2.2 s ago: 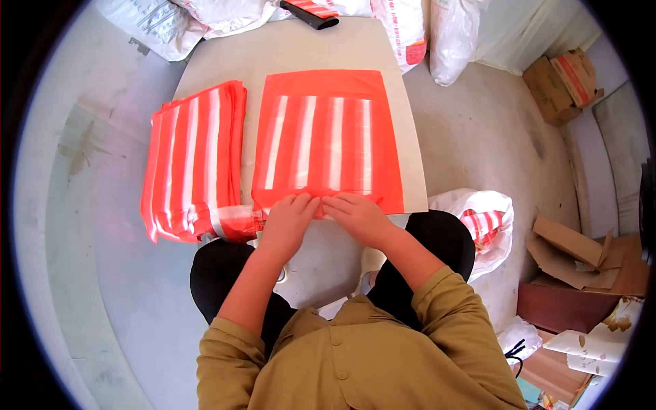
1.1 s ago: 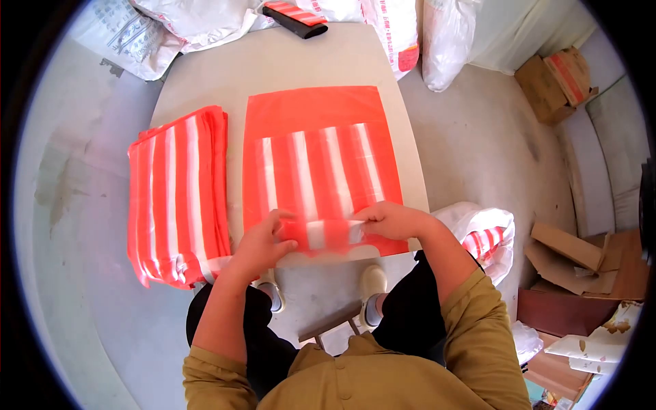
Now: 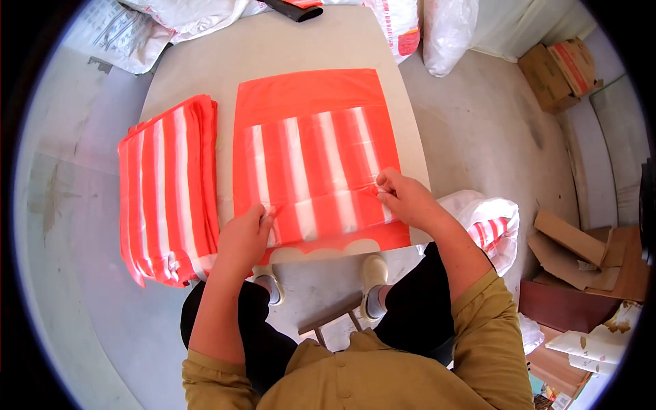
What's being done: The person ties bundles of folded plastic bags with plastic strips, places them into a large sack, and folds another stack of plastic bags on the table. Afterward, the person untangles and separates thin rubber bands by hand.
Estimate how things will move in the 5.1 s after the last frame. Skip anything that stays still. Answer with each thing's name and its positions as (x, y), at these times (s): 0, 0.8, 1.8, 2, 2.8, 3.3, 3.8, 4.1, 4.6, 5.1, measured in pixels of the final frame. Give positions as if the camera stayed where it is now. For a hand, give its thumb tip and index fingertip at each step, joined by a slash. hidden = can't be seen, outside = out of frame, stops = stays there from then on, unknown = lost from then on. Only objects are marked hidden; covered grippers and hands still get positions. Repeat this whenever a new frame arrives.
left hand: (270, 216)/(261, 221) (262, 223)/(256, 219) (271, 233)/(279, 215) (263, 233)/(277, 210) (260, 209)/(253, 195) (255, 210)/(248, 187) (271, 212)/(260, 186) (283, 231)/(285, 195) (277, 228)/(290, 195) (275, 228)/(287, 202)
right hand: (382, 194)/(381, 187) (387, 190)/(382, 191) (383, 213)/(359, 200) (389, 210)/(362, 196) (386, 178)/(389, 175) (387, 175)/(393, 179) (375, 192)/(367, 177) (367, 209)/(347, 191) (368, 206)/(346, 189) (391, 196)/(368, 179)

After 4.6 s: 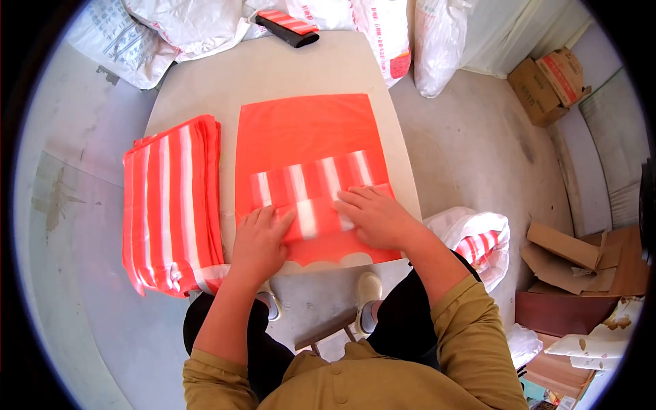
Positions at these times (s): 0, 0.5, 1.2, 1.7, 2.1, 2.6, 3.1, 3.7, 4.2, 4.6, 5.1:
yellow-green plastic tying strip: hidden hidden hidden hidden hidden hidden hidden hidden (225, 167) (226, 190) (216, 205)
left hand: (277, 242)/(289, 211) (275, 241)/(287, 217) (259, 217)/(248, 191) (280, 220)/(273, 192) (305, 228)/(300, 192) (287, 230)/(281, 198) (217, 221)/(219, 207) (207, 217)/(209, 205) (221, 213)/(216, 193) (226, 165)/(221, 157) (200, 159)/(204, 166)
right hand: (360, 221)/(340, 206) (381, 212)/(360, 197) (379, 176)/(381, 154) (365, 182)/(360, 163) (324, 222)/(315, 187) (345, 208)/(345, 174) (344, 192)/(347, 164) (344, 196)/(347, 169) (345, 196)/(348, 170) (330, 204)/(334, 175) (332, 206)/(331, 178)

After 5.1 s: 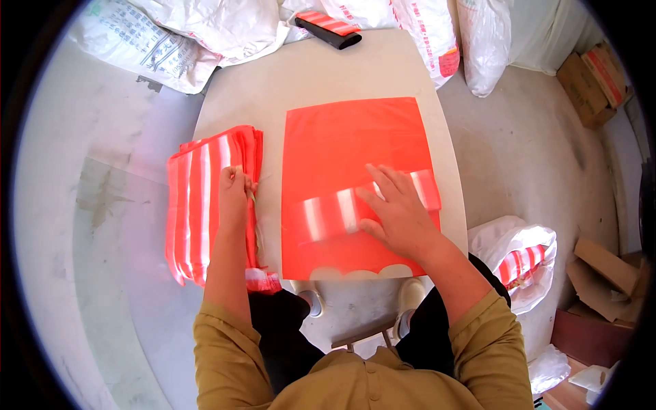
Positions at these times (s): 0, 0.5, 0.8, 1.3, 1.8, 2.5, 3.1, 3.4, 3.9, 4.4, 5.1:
yellow-green plastic tying strip: (253, 210) (290, 273) (331, 247) (348, 278) (326, 316) (270, 324) (291, 334) (317, 341) (289, 344) (279, 370) (235, 365)
left hand: (239, 166)/(242, 172) (353, 290)/(356, 279) (299, 258)/(285, 241) (348, 295)/(345, 299) (290, 336)/(286, 346) (250, 335)/(258, 356) (271, 354)/(294, 362) (293, 352)/(324, 336) (293, 345)/(308, 342) (285, 381)/(297, 375) (217, 373)/(231, 382)
right hand: (365, 219)/(365, 190) (304, 268)/(292, 264) (345, 235)/(329, 244) (372, 262)/(364, 239) (375, 290)/(380, 285) (327, 325)/(328, 315) (332, 300)/(317, 293) (329, 313)/(312, 309) (321, 342)/(307, 340) (286, 383)/(294, 380) (333, 357)/(341, 359)

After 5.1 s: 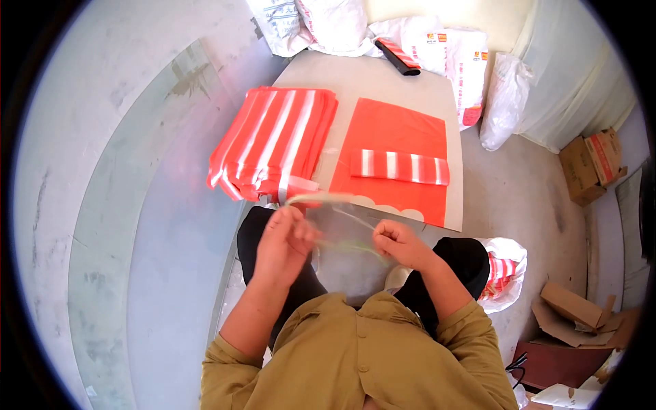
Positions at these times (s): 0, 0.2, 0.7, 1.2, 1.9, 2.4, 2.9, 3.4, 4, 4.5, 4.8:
red and white striped bundle of plastic bags: (401, 167) (401, 167) (401, 167) (401, 167) (401, 167) (401, 167) (403, 166) (402, 213) (417, 177) (392, 187) (394, 186)
yellow-green plastic tying strip: (302, 210) (281, 234) (145, 205) (266, 192) (333, 239) (388, 186) (393, 172) (415, 193) (386, 167) (411, 185) (410, 174)
thin pale plastic strand: (356, 218) (392, 236) (398, 233) (404, 231) (404, 231) hidden hidden hidden hidden hidden hidden
left hand: (285, 209)/(298, 218) (218, 194)/(227, 203) (73, 203)/(77, 207) (254, 176)/(274, 193) (357, 245)/(365, 223) (383, 187)/(391, 177) (392, 171)/(399, 162) (390, 203)/(386, 201) (396, 175)/(403, 176) (379, 177)/(372, 174) (387, 180)/(386, 182)
right hand: (375, 237)/(378, 244) (404, 254)/(405, 252) (413, 255)/(412, 253) (313, 238)/(304, 223) (368, 249)/(366, 249) (412, 203)/(410, 206) (424, 190)/(421, 191) (448, 189)/(448, 192) (428, 169)/(419, 170) (422, 173)/(412, 180) (411, 171)/(402, 171)

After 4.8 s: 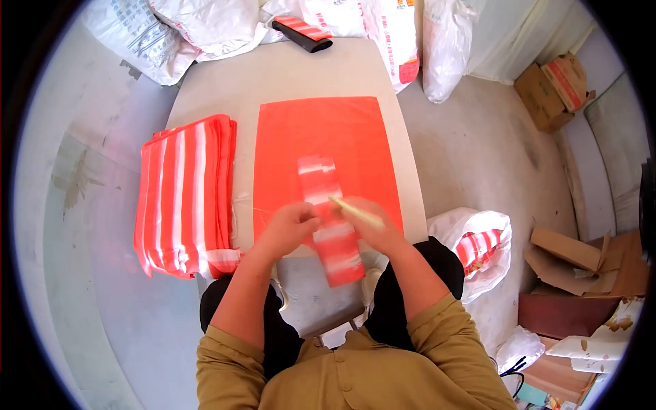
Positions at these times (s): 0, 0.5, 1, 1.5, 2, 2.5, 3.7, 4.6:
yellow-green plastic tying strip: (343, 207) (322, 218) (323, 212) (322, 221) (326, 220) (322, 222) (334, 206) (333, 217)
left hand: (316, 222)/(317, 224) (315, 216)/(317, 211) (321, 218)/(317, 221) (317, 221)/(316, 222) (307, 220)/(300, 222) (311, 221)/(304, 225) (330, 218)/(327, 221) (328, 216)/(325, 218)
right hand: (342, 210)/(331, 209) (318, 223)/(319, 223) (330, 220)/(324, 211) (325, 227)/(330, 227) (348, 213)/(354, 215) (333, 217)/(338, 225) (335, 217)/(335, 210) (340, 219)/(338, 206)

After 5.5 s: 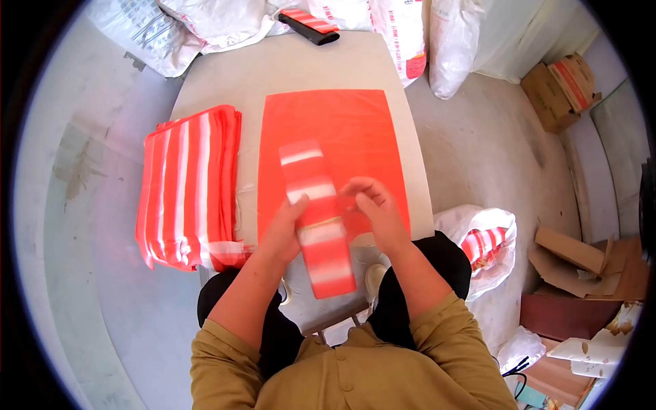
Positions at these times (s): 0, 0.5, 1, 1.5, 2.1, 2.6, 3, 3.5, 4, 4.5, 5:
red and white striped bundle of plastic bags: (317, 220) (332, 217) (522, 204) (472, 245) (472, 249) (471, 252) (470, 253) (478, 248) stops
yellow-green plastic tying strip: (320, 222) (338, 234) (506, 233) (468, 247) hidden hidden hidden (481, 248) (476, 254) stops
left hand: (307, 194)/(312, 188) (307, 185)/(310, 174) (338, 208)/(328, 181) (342, 230)/(344, 198) (347, 229)/(341, 198) (350, 228)/(337, 197) (352, 228)/(337, 196) (341, 230)/(340, 199) (343, 228)/(341, 197) (348, 227)/(341, 196) (355, 225)/(339, 194)
right hand: (356, 197)/(353, 175) (340, 238)/(349, 202) (516, 237)/(528, 210) (458, 253)/(470, 254) (480, 233)/(491, 228) (479, 232)/(491, 228) (477, 235)/(486, 231) (455, 243)/(463, 237) (424, 243)/(422, 238) (384, 250)/(384, 239) (385, 237)/(385, 230)

